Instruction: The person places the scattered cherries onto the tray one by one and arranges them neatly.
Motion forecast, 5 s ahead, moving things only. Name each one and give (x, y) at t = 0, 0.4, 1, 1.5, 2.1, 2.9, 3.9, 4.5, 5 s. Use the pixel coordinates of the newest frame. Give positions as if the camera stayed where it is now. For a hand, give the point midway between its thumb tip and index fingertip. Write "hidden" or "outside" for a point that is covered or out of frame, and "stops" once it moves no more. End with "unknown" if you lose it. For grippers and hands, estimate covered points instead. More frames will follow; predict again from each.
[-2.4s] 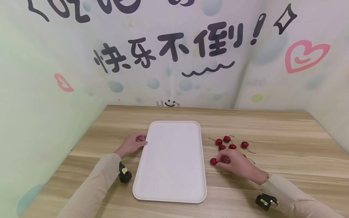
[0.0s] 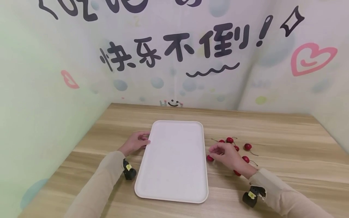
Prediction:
red cherry with stem: (210, 158) (210, 159) (205, 151) (189, 145) (174, 142) (164, 138) (162, 142) stops
right hand: (209, 153) (209, 152) (205, 144) (188, 138) (173, 135) (164, 132) (161, 136) stops

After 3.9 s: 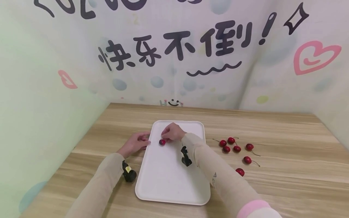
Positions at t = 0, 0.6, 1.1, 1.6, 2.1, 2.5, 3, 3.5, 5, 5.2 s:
right hand: (161, 137) (162, 137) (162, 136) (162, 134) (170, 132) (191, 134) (212, 137) (216, 135) (212, 143) (211, 143)

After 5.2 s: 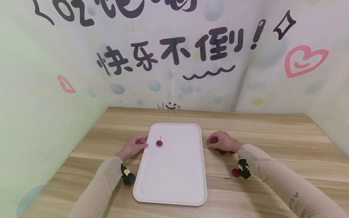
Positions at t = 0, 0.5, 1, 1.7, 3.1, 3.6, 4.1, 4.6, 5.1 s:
red cherry with stem: hidden hidden (216, 151) (216, 151) (216, 151) (216, 152) (215, 150) (205, 145) (191, 148)
right hand: (207, 144) (205, 146) (206, 147) (206, 148) (206, 146) (208, 144) (209, 140) (201, 135) (187, 138)

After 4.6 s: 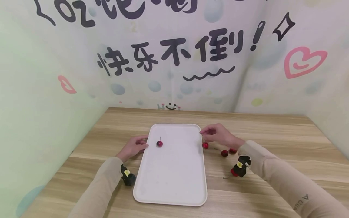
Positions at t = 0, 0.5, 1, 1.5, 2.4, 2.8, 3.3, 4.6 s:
red cherry with stem: (205, 145) (191, 148) (178, 148) (172, 146) (170, 144) stops
right hand: (201, 135) (187, 139) (175, 139) (168, 137) stops

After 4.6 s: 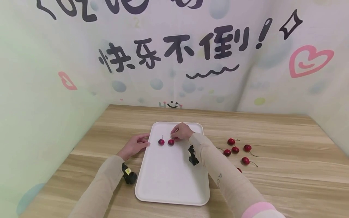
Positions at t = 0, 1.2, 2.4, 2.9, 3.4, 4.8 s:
right hand: (171, 136) (192, 134) (237, 135) (236, 138) (234, 139) (229, 134)

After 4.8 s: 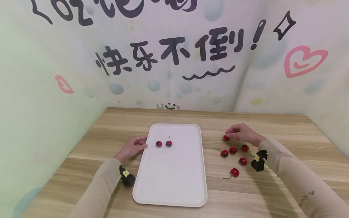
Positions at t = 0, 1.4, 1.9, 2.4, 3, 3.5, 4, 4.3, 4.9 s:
red cherry with stem: (226, 138) (214, 139) (199, 145) (187, 147) (180, 143) stops
right hand: (226, 135) (211, 131) (199, 138) (187, 140) (181, 136) (178, 136) stops

